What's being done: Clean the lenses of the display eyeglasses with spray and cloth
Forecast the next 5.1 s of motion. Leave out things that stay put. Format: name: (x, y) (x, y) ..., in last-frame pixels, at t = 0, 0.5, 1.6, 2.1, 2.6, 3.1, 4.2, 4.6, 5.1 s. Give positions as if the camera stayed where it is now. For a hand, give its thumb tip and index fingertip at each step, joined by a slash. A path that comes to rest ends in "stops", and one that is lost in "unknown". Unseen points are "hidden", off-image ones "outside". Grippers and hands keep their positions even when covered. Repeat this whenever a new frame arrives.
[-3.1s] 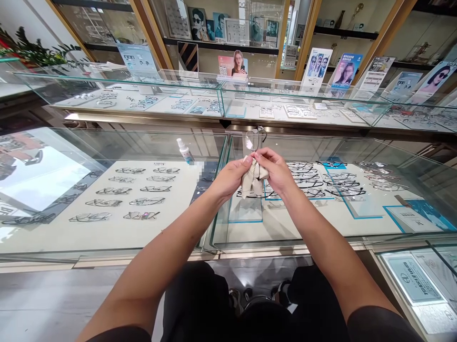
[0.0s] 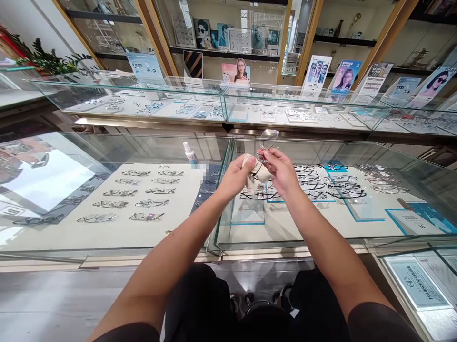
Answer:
thin dark-framed eyeglasses: (262, 152) (281, 142) (251, 157) (259, 159) (265, 156) (261, 159) (265, 145) (257, 160) (246, 147)
beige cleaning cloth: (256, 174) (245, 165) (248, 163) (250, 170) (260, 182) hidden (232, 169) stops
left hand: (257, 158)/(252, 170) (234, 145)/(241, 150) (253, 157)/(250, 163) (251, 155)/(251, 157) (269, 168)/(271, 171) (261, 164)/(264, 169) (253, 161)/(233, 127) (263, 172)/(245, 141) (239, 151)/(217, 132)
right hand: (263, 152)/(265, 155) (282, 142)/(282, 146) (253, 168)/(247, 164) (262, 163)/(260, 165) (262, 156)/(260, 161) (256, 160)/(253, 164) (276, 147)/(276, 155) (265, 160)/(267, 167) (266, 157)/(280, 137)

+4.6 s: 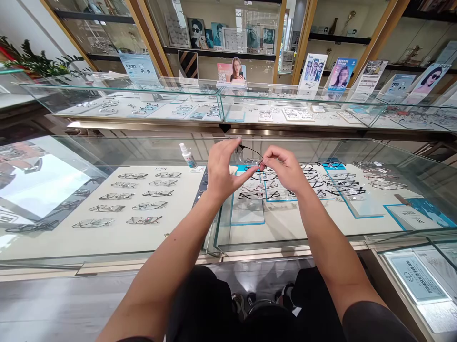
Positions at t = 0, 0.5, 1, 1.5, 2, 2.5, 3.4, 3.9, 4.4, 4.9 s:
thin dark-framed eyeglasses: (256, 160) (244, 146) (242, 147) (256, 44) (262, 72) (256, 79) (256, 76) (260, 75) (261, 73) (264, 74)
left hand: (261, 172)/(242, 141) (237, 151)/(213, 132) (234, 151)/(206, 131) (244, 70)/(200, 21) (252, 85)/(223, 53) (250, 87)/(210, 46) (251, 86)/(219, 50) (251, 83)/(220, 57) (251, 84)/(221, 59) (253, 82)/(225, 62)
right hand: (264, 159)/(266, 166) (264, 156)/(278, 135) (260, 155)/(271, 134) (283, 75)/(303, 35) (291, 87)/(304, 65) (285, 97)/(292, 77) (286, 92)/(291, 72) (289, 88)/(295, 63) (291, 88)/(296, 58) (293, 90)/(300, 63)

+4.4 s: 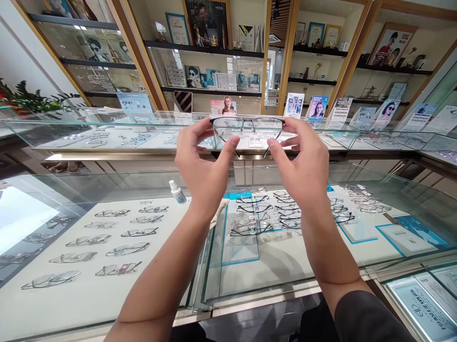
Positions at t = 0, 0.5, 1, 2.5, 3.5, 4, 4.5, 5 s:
thin dark-framed eyeglasses: (248, 130) (251, 131) (245, 133) (246, 131) (239, 131) (242, 131) (250, 149) (259, 157)
left hand: (240, 140)/(213, 120) (241, 138)/(217, 122) (244, 142)/(209, 120) (234, 136)/(211, 119) (235, 138)/(194, 110) (236, 138)/(207, 113) (254, 159)/(237, 128) (259, 169)/(247, 135)
right hand: (274, 141)/(276, 119) (275, 143)/(280, 123) (273, 146)/(276, 128) (278, 141)/(279, 119) (276, 129)/(271, 111) (284, 128)/(270, 112) (257, 152)/(258, 159) (263, 163)/(265, 168)

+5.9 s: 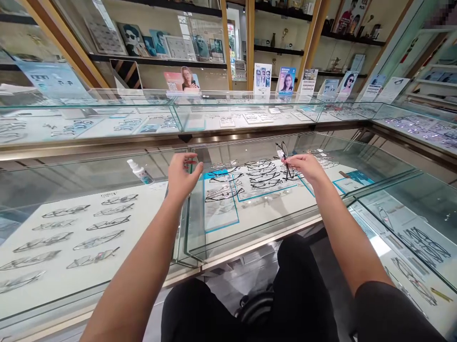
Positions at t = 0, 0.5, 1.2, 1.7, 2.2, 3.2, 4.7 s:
thin dark-framed eyeglasses: (286, 161) (291, 159) (293, 154) (289, 149) (284, 148) (219, 171) (214, 174)
left hand: (202, 164)/(198, 157) (205, 168)/(206, 166) (206, 169)/(207, 169) (206, 171)/(206, 171) (207, 171)/(208, 172) (219, 173)/(220, 167) (210, 169)/(209, 173)
right hand: (285, 161)/(287, 161) (292, 152)/(293, 155) (298, 141)/(294, 145) (292, 137)/(288, 141) (286, 137)/(283, 141) (225, 147)/(233, 162) (213, 168)/(218, 170)

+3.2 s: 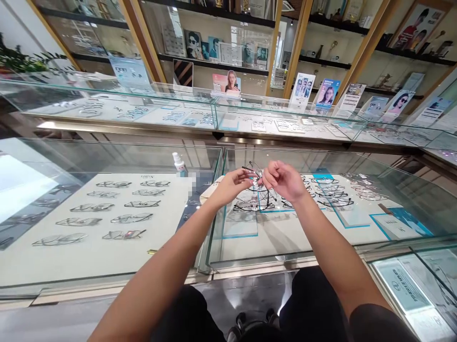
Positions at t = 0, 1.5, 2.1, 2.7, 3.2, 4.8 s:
thin dark-framed eyeglasses: (258, 182) (251, 183) (256, 182) (257, 173) (255, 173) (284, 153)
left hand: (256, 183)/(256, 176) (248, 178)/(245, 180) (240, 175)/(236, 179) (204, 151)/(227, 157) (239, 168)/(241, 171) (197, 154)/(196, 160)
right hand: (276, 160)/(278, 177) (254, 179)/(255, 180) (261, 179)/(265, 183) (265, 172)/(266, 179) (261, 172)/(263, 178) (283, 156)/(284, 159)

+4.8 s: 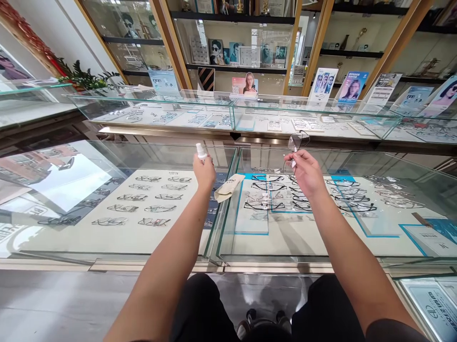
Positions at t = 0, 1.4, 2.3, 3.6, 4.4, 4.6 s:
thin dark-framed eyeglasses: (294, 152) (265, 171) (271, 167) stops
small white spray bottle: (202, 156) (244, 174) (244, 174) (203, 163) stops
left hand: (212, 153)/(212, 158) (248, 165)/(248, 181) (252, 171)/(248, 181) (209, 162)/(190, 149) (233, 181)/(233, 180) (229, 168)/(230, 170)
right hand: (293, 154)/(295, 158) (262, 173)/(263, 180) (272, 167)/(272, 171) stops

